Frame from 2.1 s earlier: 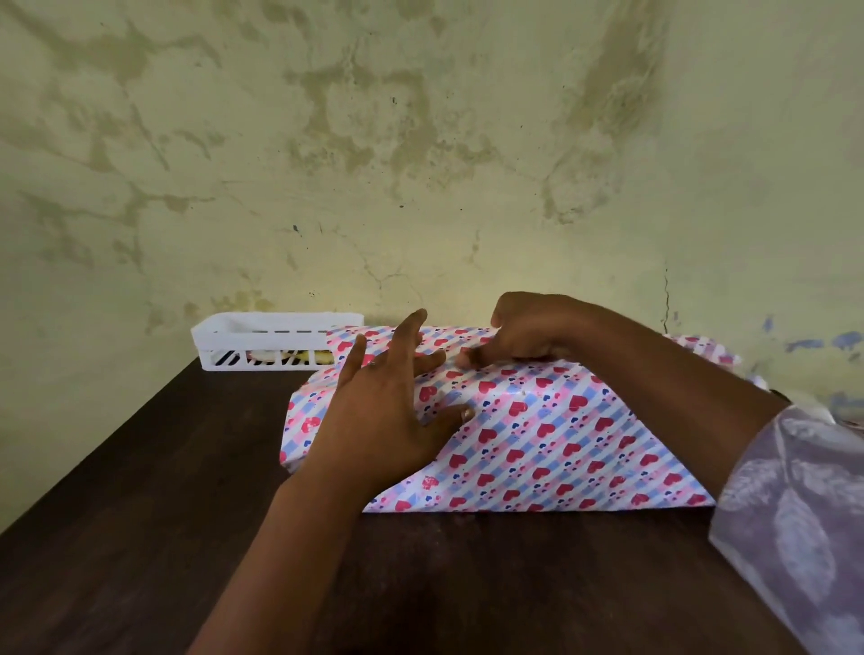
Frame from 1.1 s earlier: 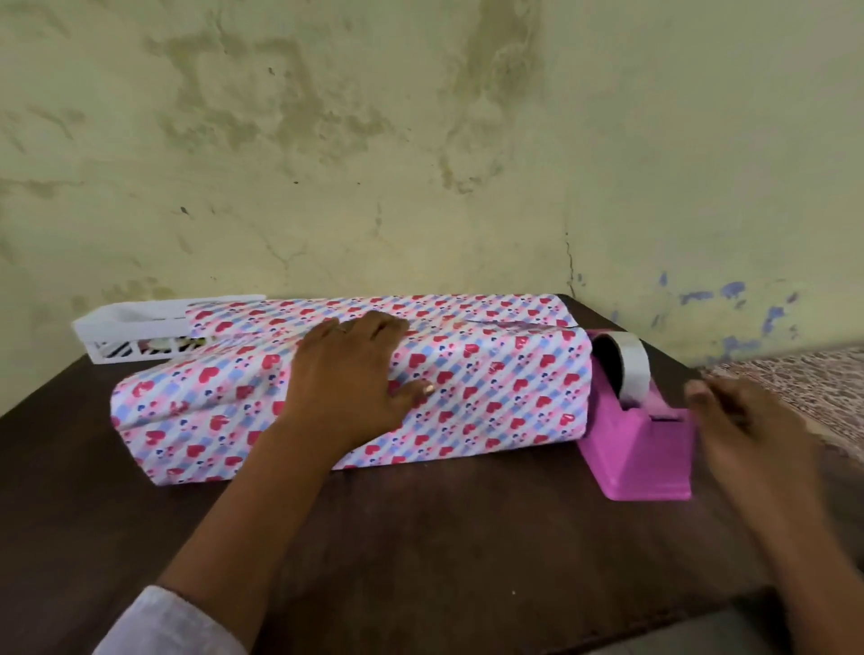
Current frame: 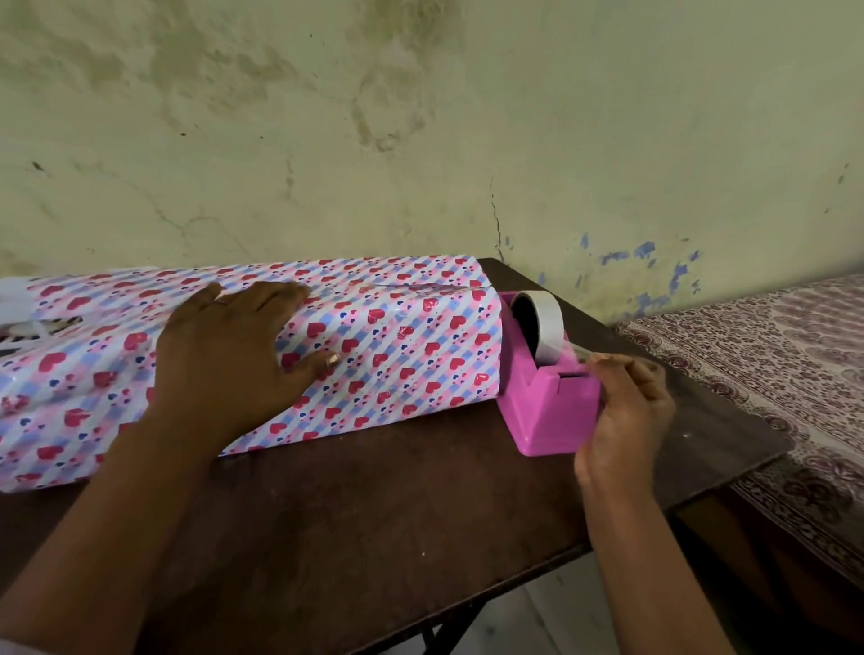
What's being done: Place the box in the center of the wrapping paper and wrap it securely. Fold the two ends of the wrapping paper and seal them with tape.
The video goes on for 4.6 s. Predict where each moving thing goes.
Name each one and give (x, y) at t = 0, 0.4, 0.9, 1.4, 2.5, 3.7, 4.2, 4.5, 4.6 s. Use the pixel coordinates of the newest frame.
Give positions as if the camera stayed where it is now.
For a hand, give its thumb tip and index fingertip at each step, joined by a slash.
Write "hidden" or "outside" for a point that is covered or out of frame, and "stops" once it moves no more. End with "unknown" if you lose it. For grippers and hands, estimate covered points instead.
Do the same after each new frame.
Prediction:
box in heart-patterned wrapping paper: (263, 358) (260, 363) (263, 365) (259, 358) (261, 357) (272, 358) (272, 354) (264, 322) (244, 314)
piece of clear tape: (578, 352) (577, 384) (580, 384) (461, 341) (291, 296) hidden hidden hidden hidden
left hand: (343, 355)/(301, 288) (343, 358)/(300, 288) (343, 356)/(305, 282) (330, 341)/(283, 245) (307, 342)/(272, 260) (291, 298)/(275, 276) (282, 282)/(259, 261) (148, 259)/(172, 249) (101, 267)/(140, 254)
right hand: (583, 353)/(592, 363) (574, 384)/(587, 390) (584, 391)/(583, 398) (451, 351)/(452, 345) (276, 294)/(310, 289) (373, 423)/(422, 386) (429, 369)/(462, 354) (443, 347)/(370, 351) (395, 321)/(326, 320)

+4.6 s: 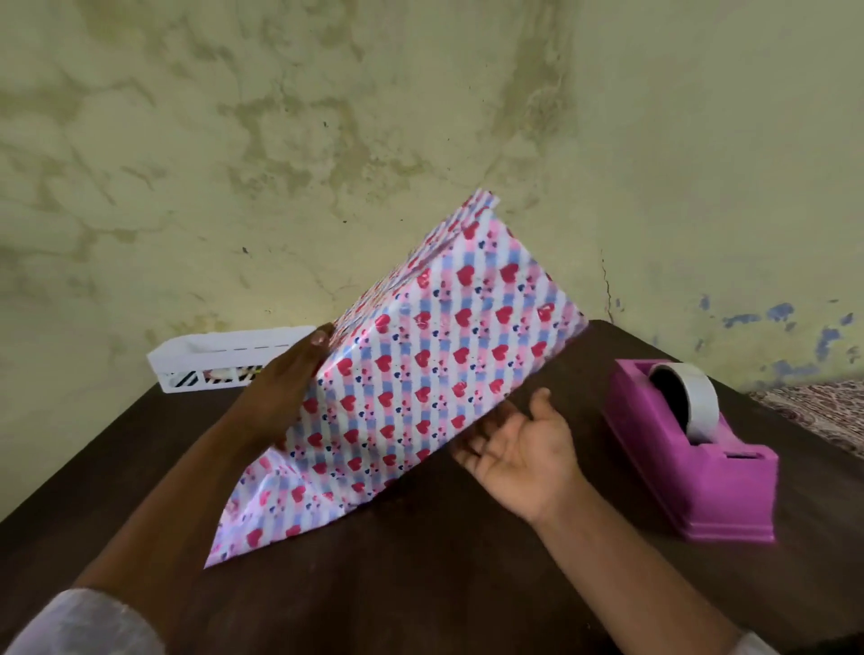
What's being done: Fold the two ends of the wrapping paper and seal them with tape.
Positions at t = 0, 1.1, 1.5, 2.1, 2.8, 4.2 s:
box in heart-patterned wrapping paper: (412, 371) hidden hidden (453, 444) (444, 429) (497, 424)

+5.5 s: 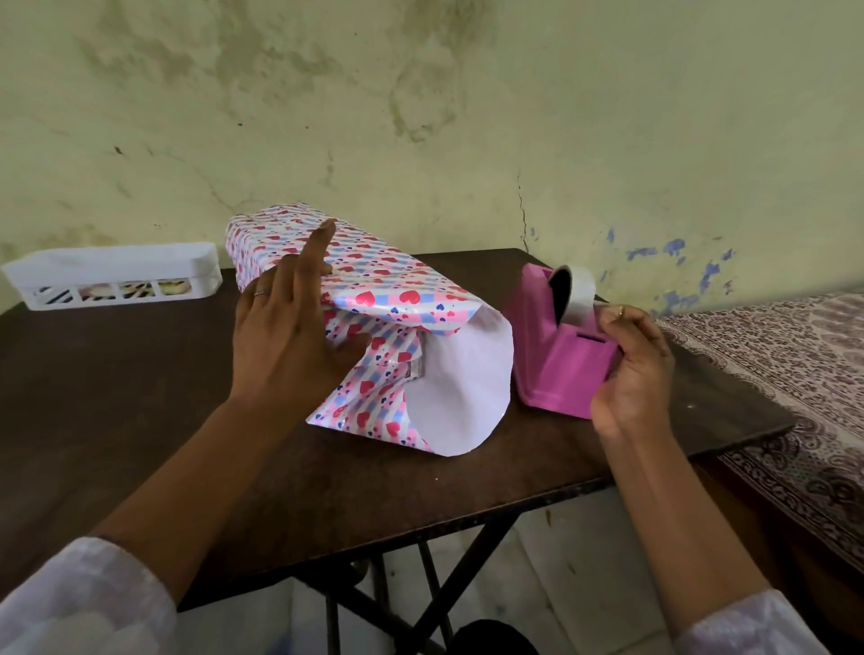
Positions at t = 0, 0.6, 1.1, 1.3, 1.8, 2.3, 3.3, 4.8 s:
box in heart-patterned wrapping paper: (367, 311) (366, 311) (366, 310) (363, 312) (365, 310) (362, 308) (357, 309) (329, 309)
piece of clear tape: (594, 317) (583, 353) (582, 354) (582, 353) (397, 405) hidden hidden hidden
left hand: (379, 332)/(323, 226) (371, 334)/(331, 232) (373, 336)/(330, 233) (374, 334)/(327, 234) (374, 331)/(329, 232) (372, 325)/(328, 236) (367, 327)/(329, 243) (354, 421)/(284, 354)
right hand: (593, 316)/(608, 313) (579, 354)/(596, 366) (580, 354)/(580, 383) (585, 351)/(600, 376) (394, 410)/(384, 412) (415, 339)/(425, 327) (429, 325)/(421, 339) (435, 384)/(453, 415)

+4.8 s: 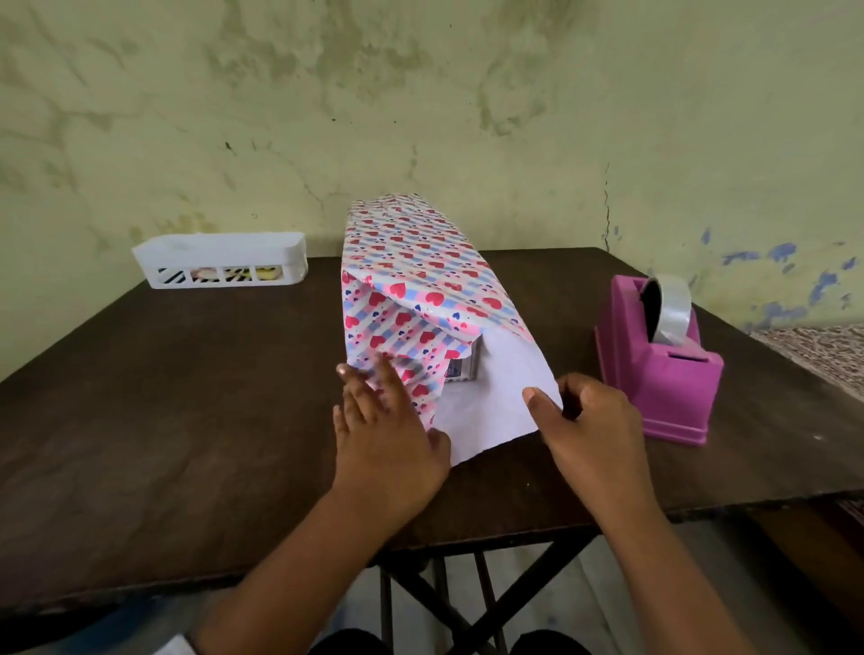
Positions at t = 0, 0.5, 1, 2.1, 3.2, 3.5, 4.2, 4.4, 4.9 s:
box in heart-patterned wrapping paper: (425, 304) (433, 304) (422, 290) (413, 292) (425, 287) (422, 286) (433, 291) stops
piece of clear tape: hidden hidden hidden hidden hidden hidden hidden (704, 334) (696, 370)
left hand: (441, 416)/(378, 344) (407, 319)/(346, 237) (426, 299)/(362, 232) (398, 337)/(352, 273) (420, 339)/(369, 284) (420, 341)/(371, 284) (428, 350)/(382, 288) stops
right hand: (529, 387)/(549, 421) (525, 386)/(538, 381) (413, 358)/(427, 343) (463, 341)/(504, 289) (472, 302)/(479, 291) (610, 327)/(614, 296) (690, 313)/(699, 314) (695, 326)/(720, 344) (690, 365)/(698, 376)

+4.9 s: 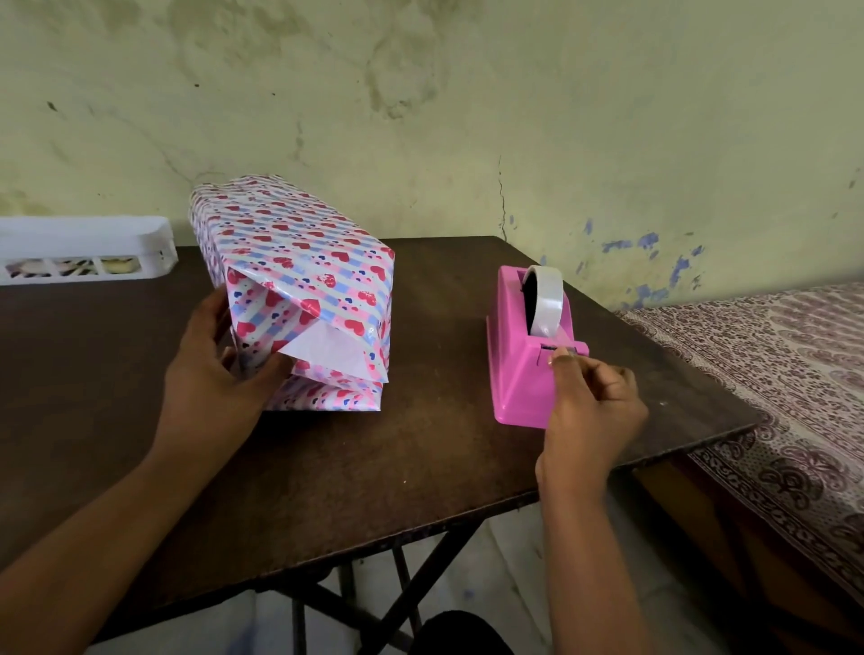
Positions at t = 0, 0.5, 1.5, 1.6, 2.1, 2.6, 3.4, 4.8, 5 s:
box in heart-patterned wrapping paper: (300, 284) (296, 285) (273, 278) (271, 277) (261, 278) (280, 287) (268, 276) (260, 278) (256, 279)
piece of clear tape: (558, 352) (558, 353) (330, 348) (325, 343) (293, 305) (360, 368) hidden hidden hidden
left hand: (294, 346)/(237, 280) (295, 346)/(237, 279) (294, 353)/(226, 276) (295, 353)/(222, 265) (283, 361)/(296, 326) (302, 341)/(290, 327) (281, 348)/(217, 284) (275, 344)/(215, 291) (271, 346)/(216, 291)
right hand: (554, 348)/(559, 358) (551, 350)/(556, 359) (350, 364)/(330, 350) (344, 355)/(325, 344) (318, 312)/(291, 305) (377, 363)/(356, 367) (281, 327)/(273, 322) (260, 333)/(213, 257) (255, 330)/(208, 243)

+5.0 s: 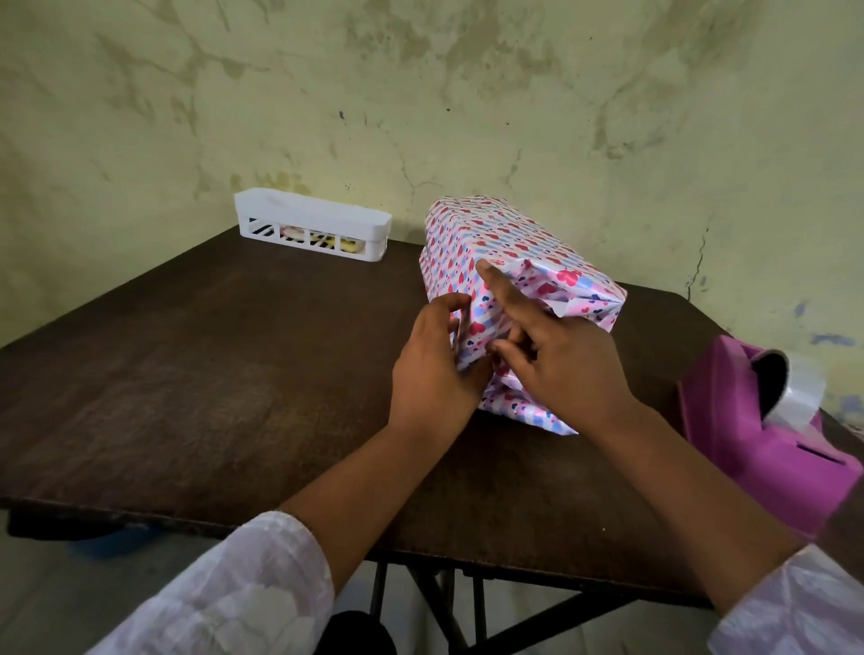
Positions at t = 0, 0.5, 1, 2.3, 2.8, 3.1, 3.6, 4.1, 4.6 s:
box in heart-patterned wrapping paper: (510, 293) (513, 292) (530, 294) (538, 295) (535, 297) (530, 294) stops
left hand: (499, 354)/(469, 294) (499, 354)/(465, 289) (517, 326)/(517, 259) (514, 327)/(518, 276) (526, 335)/(524, 311) (525, 320)/(524, 307) (520, 328)/(516, 320) (562, 332)/(562, 317) (558, 330)/(562, 320)
right hand: (495, 337)/(491, 255) (536, 363)/(507, 306) (596, 340)/(598, 303) (557, 356)/(588, 336) (572, 363)/(583, 341) (580, 336)/(582, 302) (598, 323)/(607, 327) (582, 346)/(588, 311) (595, 336)/(610, 305)

